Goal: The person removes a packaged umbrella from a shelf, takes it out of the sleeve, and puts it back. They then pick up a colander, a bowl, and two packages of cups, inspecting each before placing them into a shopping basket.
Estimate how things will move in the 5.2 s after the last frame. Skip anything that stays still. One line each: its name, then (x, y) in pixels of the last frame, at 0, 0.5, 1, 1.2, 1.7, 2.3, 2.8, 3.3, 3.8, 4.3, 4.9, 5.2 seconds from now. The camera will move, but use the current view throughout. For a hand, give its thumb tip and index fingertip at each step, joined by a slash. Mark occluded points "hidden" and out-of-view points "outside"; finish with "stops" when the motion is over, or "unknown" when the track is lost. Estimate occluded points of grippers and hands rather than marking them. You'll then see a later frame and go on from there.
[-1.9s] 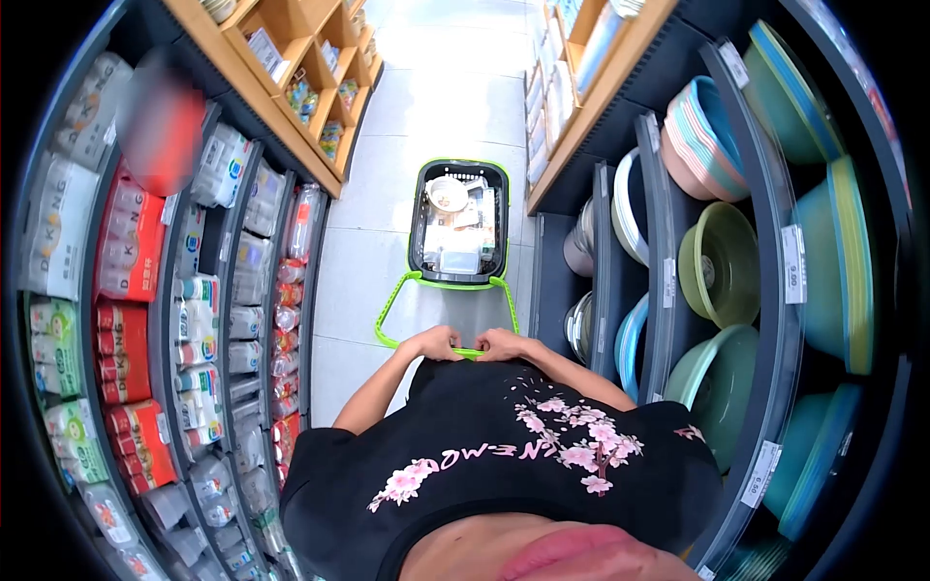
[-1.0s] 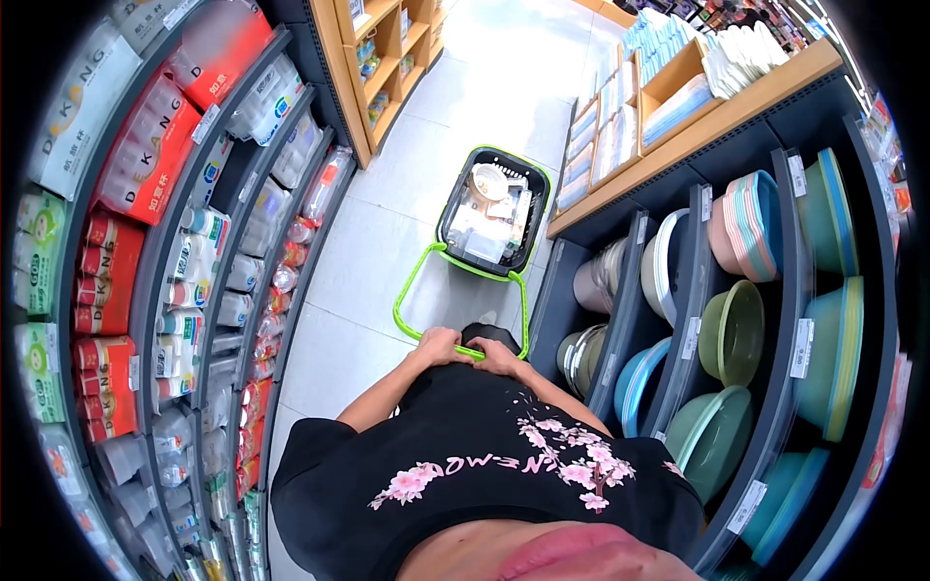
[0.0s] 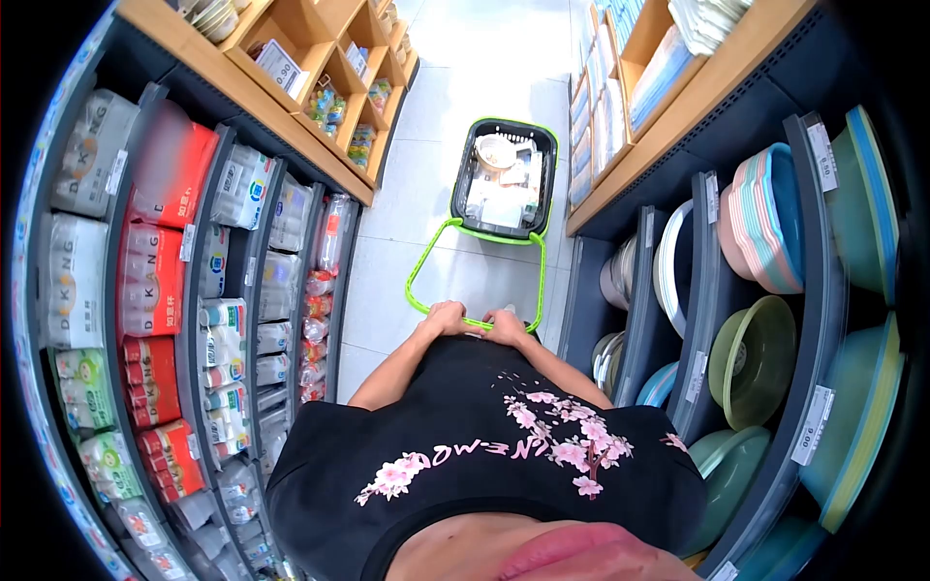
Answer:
green and black wheeled shopping basket: (504, 180) (490, 157) (419, 125) (407, 117) (419, 82) (448, 43) (470, 18) (488, 10) (509, 25) (516, 27) (513, 5) (506, 1)
left hand: (481, 334)/(457, 321) (452, 312)/(432, 299) (386, 245)/(380, 236) (373, 223)/(371, 212) (362, 158)/(363, 143) (382, 71)/(394, 55) (418, 40)/(440, 35) (412, 31)/(426, 39) (435, 30)/(438, 30) (448, 32)/(451, 31) (438, 7)/(446, 12) (432, 2)/(441, 5)
right hand: (480, 335)/(487, 323) (451, 312)/(458, 303) (383, 243)/(391, 242) (373, 224)/(383, 223) (363, 162)/(374, 168) (390, 76)/(399, 83) (415, 45)/(424, 55) (418, 35)/(424, 45) (437, 35)/(445, 42) (447, 37)/(455, 47) (428, 25)/(436, 34) (416, 18)/(423, 29)

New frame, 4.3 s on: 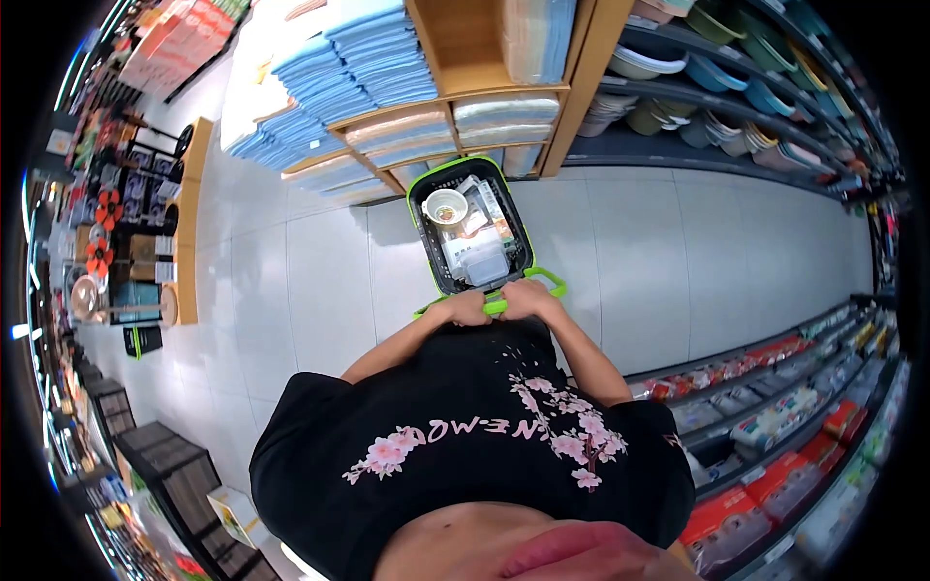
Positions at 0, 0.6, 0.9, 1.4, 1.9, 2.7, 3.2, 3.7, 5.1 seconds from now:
green and black wheeled shopping basket: (469, 227) (414, 239) (400, 252) (359, 265) (363, 270) (371, 296) (421, 287) (527, 299) (697, 279)
left hand: (490, 322)/(476, 321) (423, 353)/(415, 342) (401, 368)/(393, 354) (329, 372)/(329, 364) (299, 348)/(303, 342) (289, 287)/(295, 282) (322, 265)/(325, 263) (405, 267)/(407, 265) (582, 277)/(581, 275)
right hand: (503, 319)/(510, 306) (462, 357)/(475, 342) (436, 381)/(451, 366) (362, 398)/(373, 394) (325, 383)/(334, 382) (289, 327)/(298, 331) (314, 309)/(322, 314) (399, 316)/(407, 320) (579, 327)/(579, 331)

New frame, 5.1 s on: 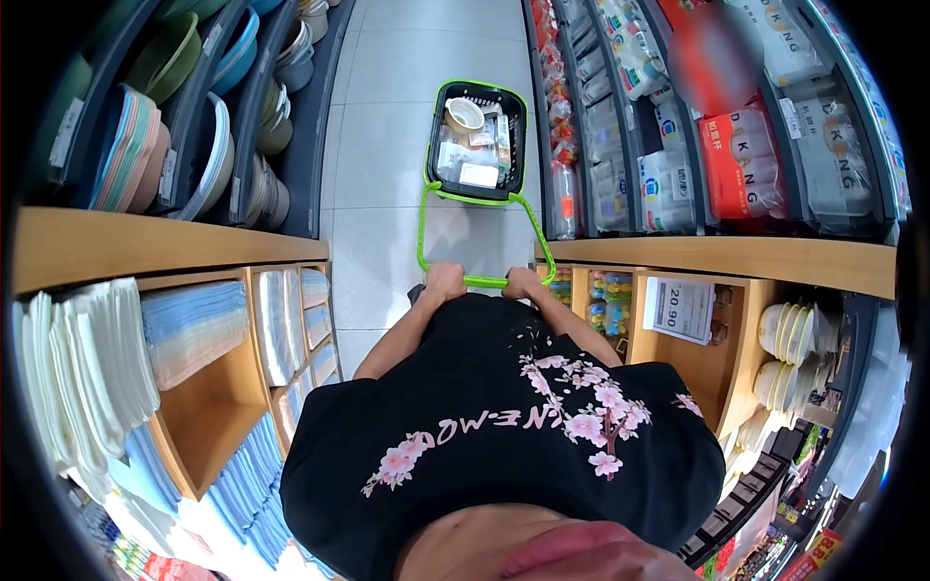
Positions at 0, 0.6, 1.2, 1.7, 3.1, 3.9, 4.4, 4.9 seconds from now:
green and black wheeled shopping basket: (477, 142) (515, 98) (558, 69) (552, 32) (504, 45) stops
translucent plastic container: (478, 174) (478, 174) (478, 174) (478, 174) (479, 167) (481, 142) hidden hidden
white DEKANG cup package: (466, 155) (466, 155) (466, 155) (466, 155) (466, 155) (482, 85) (491, 79) (501, 68)
left hand: (458, 283)/(455, 281) (491, 229)/(487, 230) (525, 163)/(518, 165) (536, 112)/(520, 107) (463, 105)/(465, 117) (471, 76)/(464, 93) (477, 68)/(469, 79) (492, 57)/(486, 75)
right hand: (510, 291)/(513, 287) (529, 245)/(534, 238) (558, 184)/(557, 177) (563, 108)/(561, 119) (500, 106)/(496, 117) (506, 92)/(508, 93) (505, 95)/(513, 101) (540, 90)/(549, 93)

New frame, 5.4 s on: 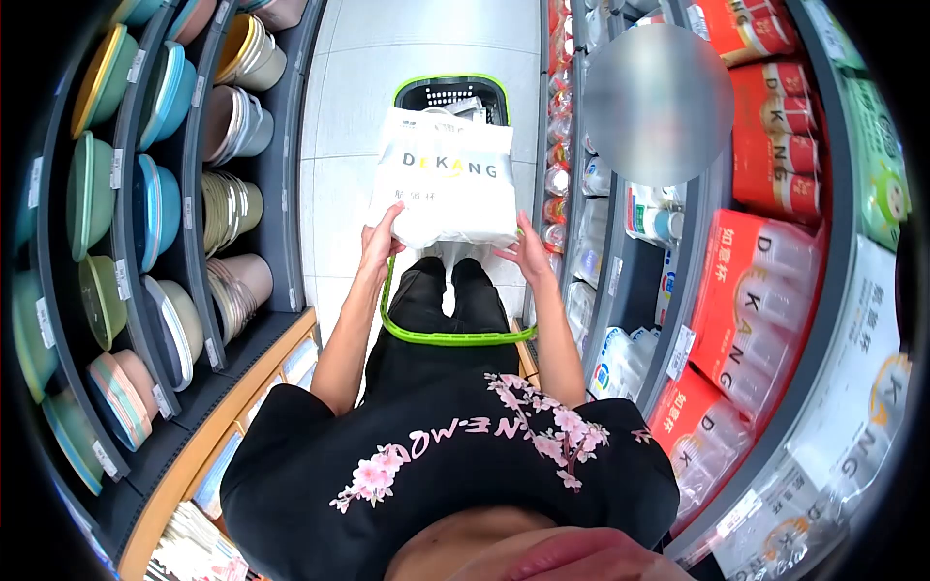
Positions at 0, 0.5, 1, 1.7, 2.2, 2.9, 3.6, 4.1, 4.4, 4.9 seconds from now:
white DEKANG cup package: (449, 177) (518, 159) (594, 172) (537, 361) (581, 345) (736, 410) outside outside outside outside
red DEKANG cup package: (697, 436) (697, 436) (697, 436) (697, 436) (697, 436) (697, 436) (697, 436) (697, 436) (697, 436) (677, 449)
left hand: (401, 204)/(403, 218) (416, 230)/(405, 200) (450, 253)/(448, 189) unknown
right hand: (526, 213)/(506, 214) (555, 279)/(583, 238) (615, 342)/(669, 294) (630, 440)/(685, 449) (643, 403)/(691, 435) (649, 465)/(684, 438) outside (706, 570)/(708, 565) (678, 578)/outside (664, 497)/(667, 503)

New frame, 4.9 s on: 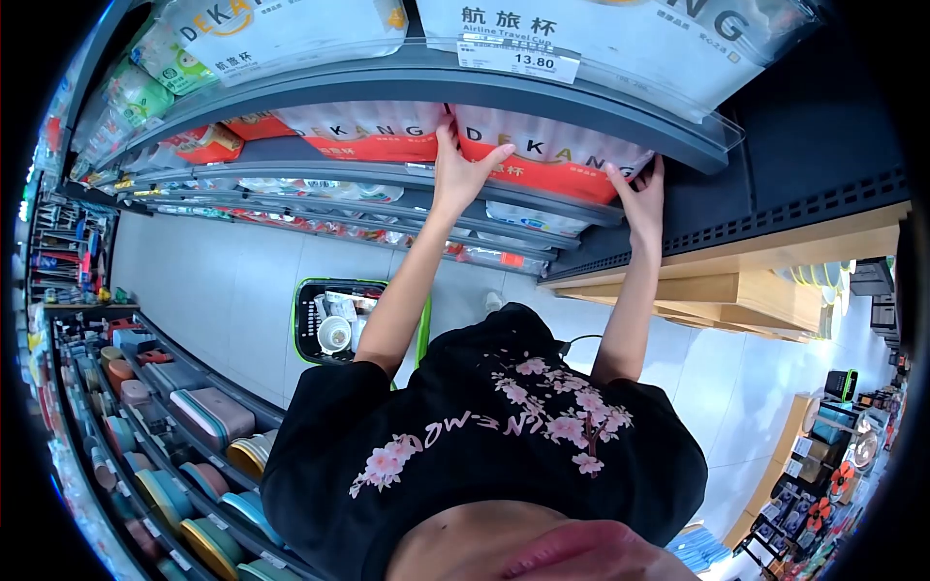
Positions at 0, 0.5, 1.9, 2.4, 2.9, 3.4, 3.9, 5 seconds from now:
red DEKANG cup package: (366, 134) (366, 134) (362, 127) (329, 216) (331, 273) (333, 296) (268, 335) (305, 316)
left hand: (508, 148)/(455, 116) (481, 164)/(457, 125) (313, 140)/(294, 124) (285, 238)/(264, 209) (267, 366)/(248, 321) (296, 350)/(287, 328) (335, 323)/(357, 295) (287, 396)/(276, 371)
right hand: (609, 167)/(651, 149) (603, 194)/(636, 163) (385, 157)/(420, 111) (394, 220)/(397, 181) (407, 204)/(389, 221) (339, 264)/(316, 269) (281, 331)/(282, 257) (316, 290)/(311, 243)

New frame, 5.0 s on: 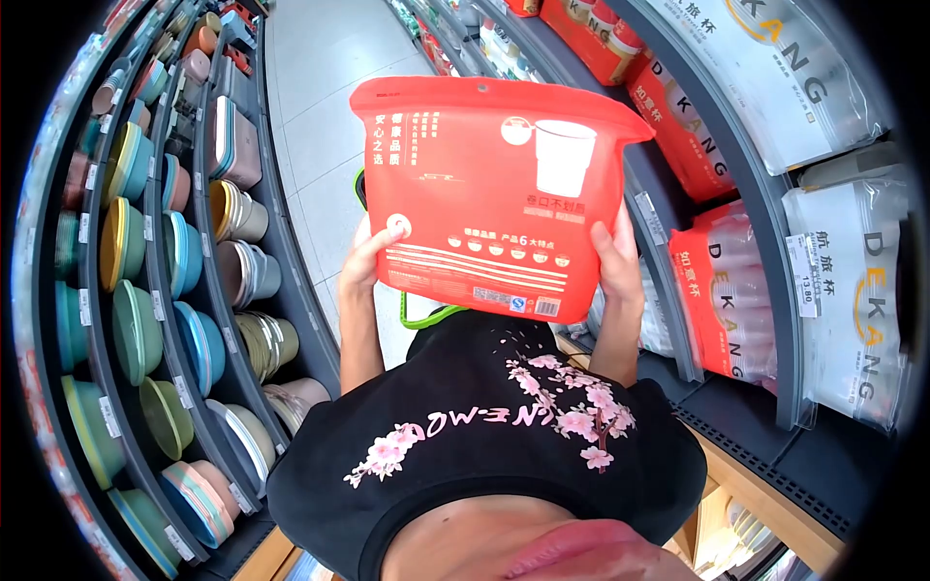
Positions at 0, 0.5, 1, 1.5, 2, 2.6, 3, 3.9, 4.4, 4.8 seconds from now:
red DEKANG cup package: (494, 196) (433, 214) (539, 176) (603, 162) (660, 138) (668, 148) stops
clear and white cup package with colorful ring logo: (652, 312) (652, 312) (652, 312) (652, 312) (652, 312) (652, 312) (650, 312) (644, 317) (621, 275) (588, 251)
left hand: (400, 231)/(403, 197) (483, 228)/(519, 228) (415, 205)/(442, 198) (527, 117)/(531, 84) (617, 107)/(625, 75) (625, 114)/(614, 85) (642, 271)/(641, 256) (613, 288)/(626, 263) (566, 189)/(568, 189) (507, 194)/(515, 160)
right hand: (595, 223)/(595, 175) (528, 194)/(531, 163) (637, 207)/(647, 191) (657, 228)/(702, 221) (688, 181)/(717, 196) (656, 242)/(692, 243) (649, 346)/(668, 367) (642, 359)/(666, 368) (668, 335)/(692, 308) (650, 317)/(660, 283)

